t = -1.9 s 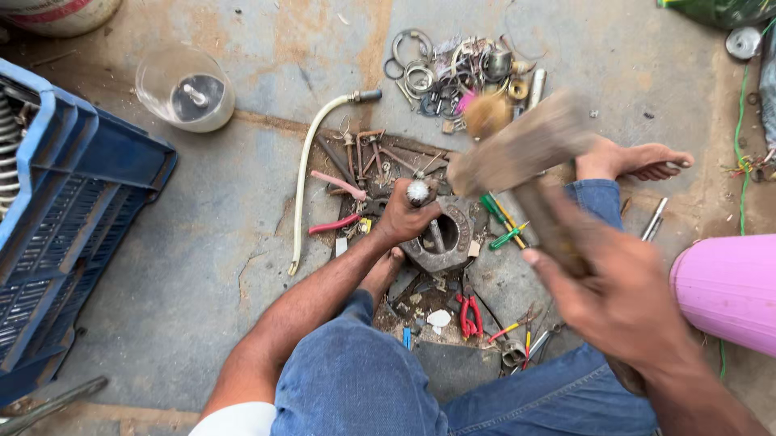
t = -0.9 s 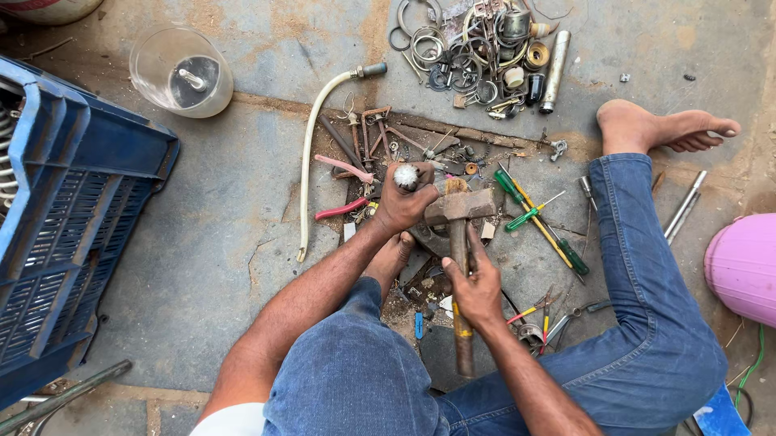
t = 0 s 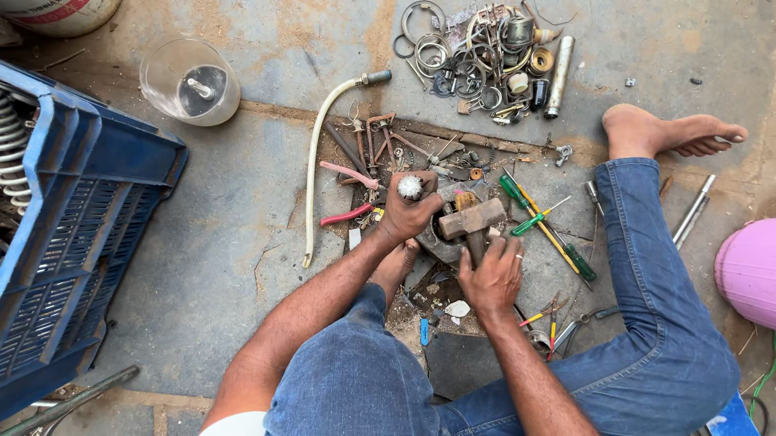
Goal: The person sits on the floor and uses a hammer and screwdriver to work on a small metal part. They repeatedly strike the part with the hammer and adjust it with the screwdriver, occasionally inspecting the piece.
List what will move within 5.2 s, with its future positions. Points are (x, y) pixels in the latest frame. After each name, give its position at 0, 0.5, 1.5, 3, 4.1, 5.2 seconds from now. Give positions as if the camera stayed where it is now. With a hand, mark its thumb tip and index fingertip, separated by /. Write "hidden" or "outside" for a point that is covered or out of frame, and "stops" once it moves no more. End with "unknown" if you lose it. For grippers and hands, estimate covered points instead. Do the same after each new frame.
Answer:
hammer with wooden handle: (478, 242) (483, 234) (494, 215) (481, 251) (501, 262) (488, 255)
steel chisel with mushroomed head: (411, 193) (414, 195) (411, 197) (435, 211) (436, 210) (442, 207)
left hand: (438, 195)/(419, 199) (439, 197)/(422, 199) (436, 200)/(422, 201) (459, 213)/(458, 197) (464, 214)/(462, 204) (469, 215)/(463, 208)
right hand: (464, 250)/(488, 238) (431, 229)/(434, 220) (432, 228)/(436, 223) (475, 257)/(498, 261) (507, 287)/(525, 253) (515, 280)/(526, 259)

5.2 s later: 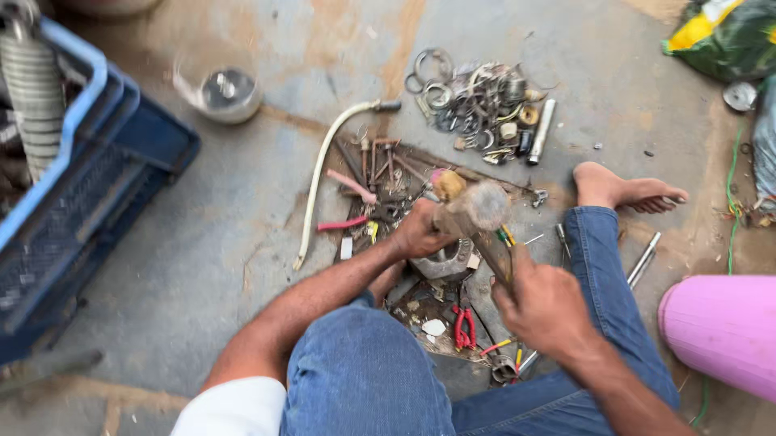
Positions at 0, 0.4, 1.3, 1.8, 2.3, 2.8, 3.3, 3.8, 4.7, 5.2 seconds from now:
hammer with wooden handle: (491, 248) (674, 253) (648, 253) (538, 247) (505, 249) (497, 185) (458, 145) (474, 156) (492, 289) (451, 282)
steel chisel with mushroomed head: (435, 225) (436, 225) (441, 219) (426, 210) (418, 206) (417, 209) (405, 211) (417, 219) (397, 205) (392, 206)
left hand: (459, 234)/(454, 227) (450, 232)/(443, 224) (455, 229)/(444, 225) (443, 220)/(440, 220) (445, 220)/(440, 217) (438, 224)/(431, 213) (428, 221)/(415, 223) (438, 222)/(435, 206) (429, 209)/(410, 216) (424, 206)/(408, 217)
right hand: (504, 284)/(514, 266) (580, 298)/(592, 277) (574, 305)/(587, 289) (514, 286)/(539, 285) (496, 285)/(514, 282) (487, 236)/(515, 213) (474, 224)/(502, 190) (493, 230)/(516, 191) (481, 317)/(481, 312) (440, 303)/(450, 307)

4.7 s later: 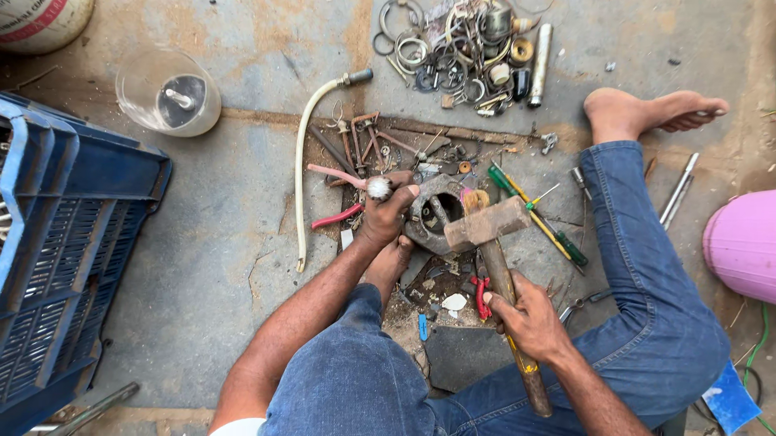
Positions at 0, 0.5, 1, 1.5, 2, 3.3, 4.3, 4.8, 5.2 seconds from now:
hammer with wooden handle: (497, 269) (455, 262) (453, 254) (468, 247) (483, 240) (518, 254) stops
steel chisel with mushroomed head: (381, 193) (374, 195) (375, 198) (306, 172) (348, 228) (389, 240) (397, 239) (401, 237) (393, 235)
left hand: (416, 191)/(398, 201) (408, 190)/(395, 204) (409, 192)/(394, 206) (337, 163)/(341, 170) (379, 219)/(378, 215) (421, 251)/(420, 239) (421, 244)/(419, 234) stops
right hand: (490, 298)/(490, 291) (448, 283)/(460, 284) (445, 272)/(454, 271) (464, 266)/(474, 267) (483, 263)/(496, 264) (442, 253)/(446, 215) (444, 252)/(443, 221) (441, 256)/(449, 216) (438, 256)/(449, 215)

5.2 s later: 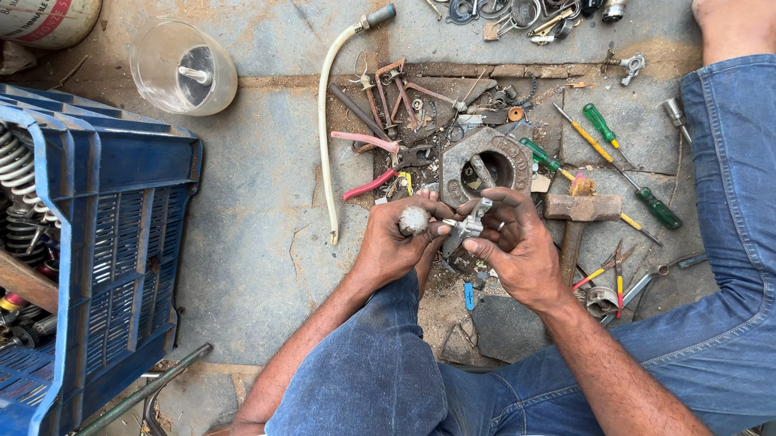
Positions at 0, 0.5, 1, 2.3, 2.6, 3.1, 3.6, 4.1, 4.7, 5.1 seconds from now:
steel chisel with mushroomed head: (413, 220) (418, 227) (410, 214) (409, 216) (416, 210) (416, 208) (404, 199) (379, 190) (387, 185) (396, 172)
small grey metal valve part: (469, 223) (466, 223) (466, 214) (463, 214) (465, 217) (467, 214) (469, 195) (476, 184) (457, 186) (455, 181)
left hand: (446, 227)/(449, 217) (448, 233)/(445, 218) (441, 219)/(443, 210) (444, 227)/(445, 216) (446, 219)/(447, 212) (447, 218)/(448, 209) (439, 205)/(442, 196) (421, 175)/(434, 173) (436, 170)/(455, 168) (437, 153)/(455, 159)
right hand: (467, 244)/(482, 192) (468, 243)/(474, 199) (464, 234)/(478, 195) (459, 234)/(470, 191) (469, 231)/(481, 184) (475, 224)/(483, 186) (475, 214)/(487, 186) (482, 199)/(486, 175) (466, 202)/(470, 186) (461, 198)/(466, 182)

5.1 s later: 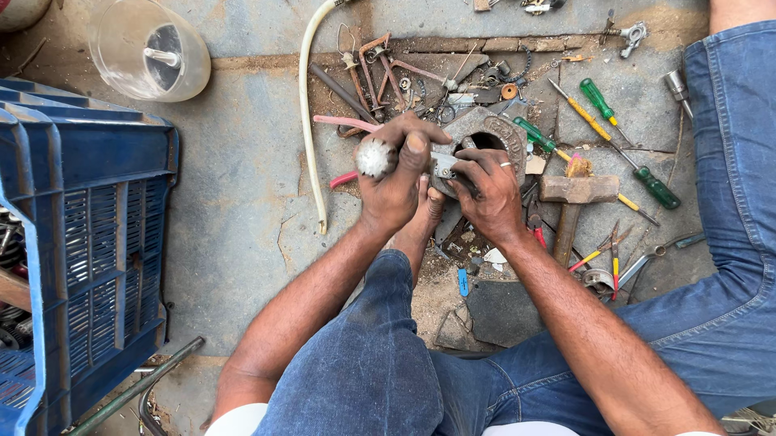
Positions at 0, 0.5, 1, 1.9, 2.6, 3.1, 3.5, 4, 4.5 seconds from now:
hammer with wooden handle: (572, 213) (572, 213) (572, 213) (572, 213) (574, 220) (581, 231) outside (625, 371) (546, 326)
steel chisel with mushroomed head: (377, 161) (389, 142) (470, 175) (521, 176) (538, 160) (523, 190) (513, 188) (497, 173) (478, 184)
left hand: (419, 140)/(440, 145) (433, 124)/(443, 139) (513, 183)/(494, 164) (534, 189)/(536, 175) (552, 186)/(547, 175) (520, 214)/(520, 200) (511, 213)/(490, 209) (495, 210)/(495, 208) (483, 201)/(477, 197)
right hand: (450, 183)/(454, 166) (454, 182)/(463, 156) (457, 189)/(465, 163) (463, 189)/(474, 169) (557, 231)/(593, 220) (568, 213)/(572, 212) (712, 292)/(772, 267) (600, 330)/(627, 310) (560, 289)/(584, 279)

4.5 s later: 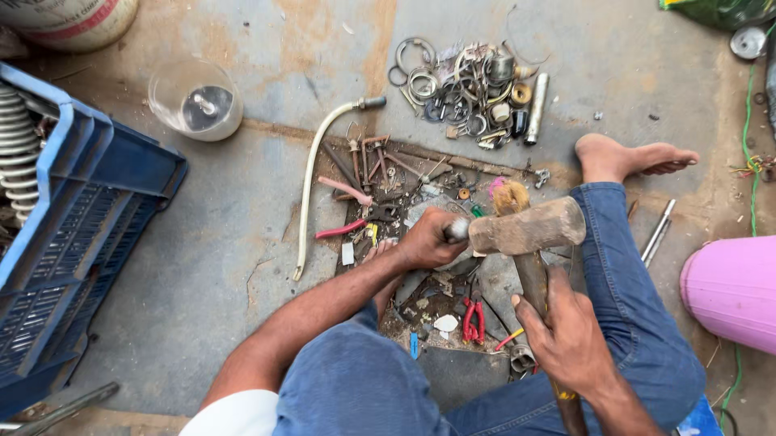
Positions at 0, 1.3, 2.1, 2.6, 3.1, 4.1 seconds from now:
hammer with wooden handle: (533, 272) (561, 229) (513, 289) (494, 288) (491, 288) (484, 289)
steel chisel with mushroomed head: (456, 230) (460, 207) (309, 210) (310, 223) (333, 214) (333, 214)
small grey metal valve part: (418, 218) (418, 218) (418, 218) hidden hidden (225, 223)
left hand: (468, 232)/(464, 228) (467, 221)/(451, 219) (276, 197)/(273, 197) (304, 208)/(282, 214) (175, 345)/(153, 342) (197, 223)/(209, 215)
right hand: (522, 295)/(538, 287) (527, 287)/(542, 283) (504, 280)/(501, 281) (476, 296)/(483, 306) (483, 256)/(493, 255) (466, 115)/(467, 100)

